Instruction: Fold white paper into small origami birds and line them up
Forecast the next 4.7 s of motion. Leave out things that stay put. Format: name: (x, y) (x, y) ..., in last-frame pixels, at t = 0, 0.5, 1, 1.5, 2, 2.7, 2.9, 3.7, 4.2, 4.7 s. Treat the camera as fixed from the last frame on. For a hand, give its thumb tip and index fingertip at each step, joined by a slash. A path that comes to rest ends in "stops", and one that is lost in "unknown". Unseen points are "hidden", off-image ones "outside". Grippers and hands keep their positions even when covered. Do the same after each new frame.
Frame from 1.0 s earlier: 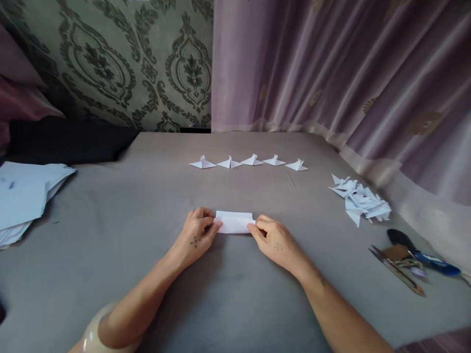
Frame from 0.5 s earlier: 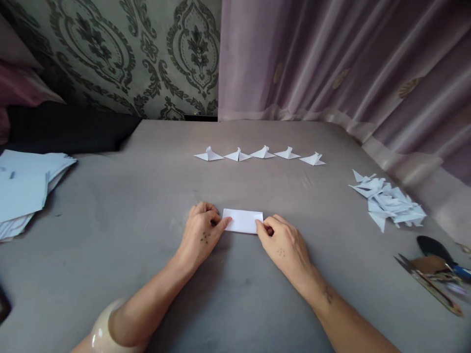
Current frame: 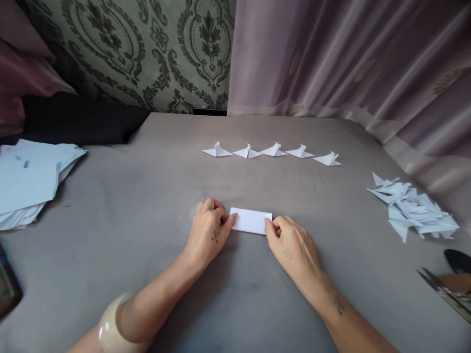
left hand: (233, 215)/(227, 226) (234, 215)/(227, 227) (234, 214)/(225, 227) (239, 220)/(244, 221) (236, 224)/(243, 218) (224, 227)/(237, 206) (223, 226)/(237, 210) (256, 235)/(256, 234) (259, 218)/(255, 217) (239, 211)/(235, 198)
right hand: (268, 221)/(273, 234) (270, 221)/(273, 233) (270, 221)/(273, 232) (269, 220)/(263, 217) (250, 227)/(257, 224) (256, 228)/(265, 222) (268, 231)/(273, 223) (281, 237)/(260, 221) (271, 226)/(275, 204) (265, 228)/(264, 213)

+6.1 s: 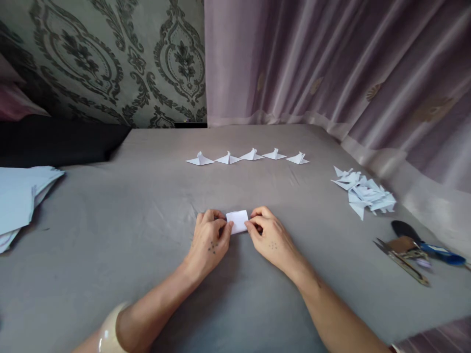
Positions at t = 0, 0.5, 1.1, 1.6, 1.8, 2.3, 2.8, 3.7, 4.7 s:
left hand: (230, 222)/(230, 235) (230, 222)/(229, 232) (229, 221)/(227, 232) (228, 221)/(226, 232) (228, 221)/(226, 230) (230, 230)/(237, 225) (222, 230)/(237, 224) (234, 232)/(239, 230) (227, 225)/(236, 223)
right hand: (248, 222)/(248, 232) (246, 222)/(249, 232) (246, 220)/(249, 229) (245, 221)/(250, 229) (246, 221)/(251, 226) (243, 225)/(238, 227) (237, 230)/(239, 224) (258, 234)/(241, 228) (254, 220)/(243, 220)

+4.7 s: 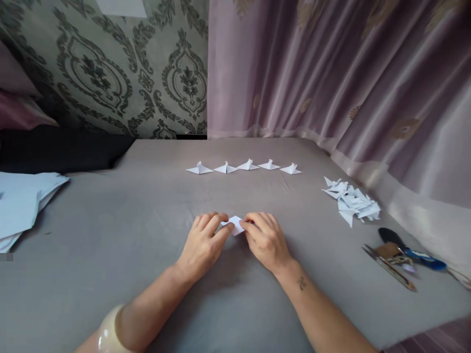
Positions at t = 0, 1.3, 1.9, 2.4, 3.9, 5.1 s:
left hand: (224, 229)/(232, 227) (226, 223)/(224, 227) (228, 223)/(223, 227) (228, 223)/(223, 227) (228, 223)/(224, 227) (225, 222)/(219, 223)
right hand: (249, 225)/(239, 225) (242, 226)/(242, 233) (242, 225)/(244, 232) (240, 223)/(246, 232) (242, 226)/(243, 234) (242, 227)/(244, 227)

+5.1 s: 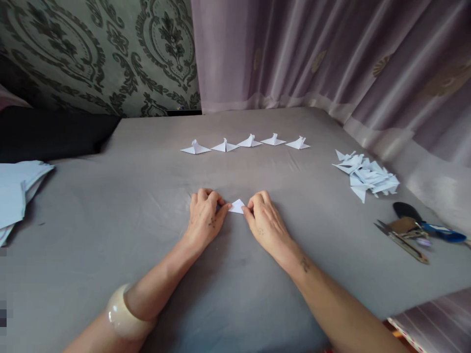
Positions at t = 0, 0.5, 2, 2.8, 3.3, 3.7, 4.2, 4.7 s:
white origami paper sheet: (237, 207) (236, 207) (248, 210) (224, 222) (225, 205) (228, 205) (226, 199) (225, 199)
left hand: (227, 204)/(221, 205) (224, 206)/(233, 206) (245, 215)/(243, 216) (224, 224)/(228, 218) (233, 213)/(229, 203) (226, 211)/(231, 205) (216, 191)/(231, 195) (216, 192)/(231, 196)
right hand: (246, 208)/(248, 208) (246, 207)/(247, 210) (251, 209)/(250, 203) (251, 207)/(241, 205) (233, 209)/(232, 209) (238, 200)/(245, 196) (231, 213)/(230, 194) (232, 212)/(230, 194)

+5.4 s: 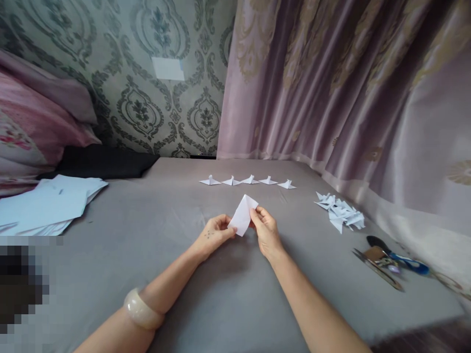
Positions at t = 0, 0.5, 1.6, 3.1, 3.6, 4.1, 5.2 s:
white origami paper sheet: (243, 215) (243, 219) (224, 220) (228, 218) stops
left hand: (242, 228)/(236, 229) (235, 214)/(237, 215) (222, 213)/(216, 208) (219, 231)/(231, 224) (225, 229)/(232, 231) (224, 230)/(230, 234) (229, 223)/(228, 229)
right hand: (251, 208)/(248, 209) (246, 209)/(242, 209) (236, 220)/(239, 215) (244, 225)/(238, 226) (246, 230)/(237, 231) (250, 230)/(242, 228) (243, 231)/(242, 235)

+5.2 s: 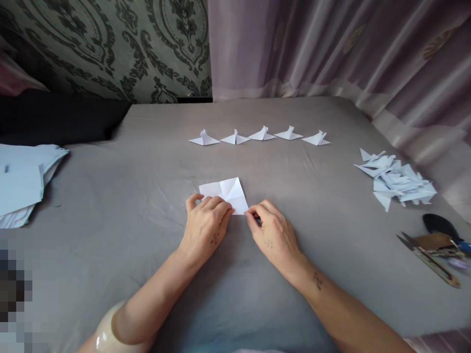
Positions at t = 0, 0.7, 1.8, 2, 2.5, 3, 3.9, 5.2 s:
white origami paper sheet: (226, 195) (228, 196) (226, 196) (225, 197) (231, 195) (242, 194) (234, 190) (234, 191)
left hand: (230, 207)/(230, 212) (232, 207)/(229, 211) (227, 208)/(226, 205) (218, 208)/(221, 194) (217, 210)/(225, 204) (224, 220)/(228, 219) (221, 213)/(222, 219) (225, 228)/(230, 230)
right hand: (249, 213)/(249, 218) (257, 214)/(247, 210) (239, 228)/(234, 217) (236, 229)/(231, 213) (238, 216)/(233, 207) (242, 218)/(239, 219) (239, 203)/(240, 210) (238, 204)/(237, 206)

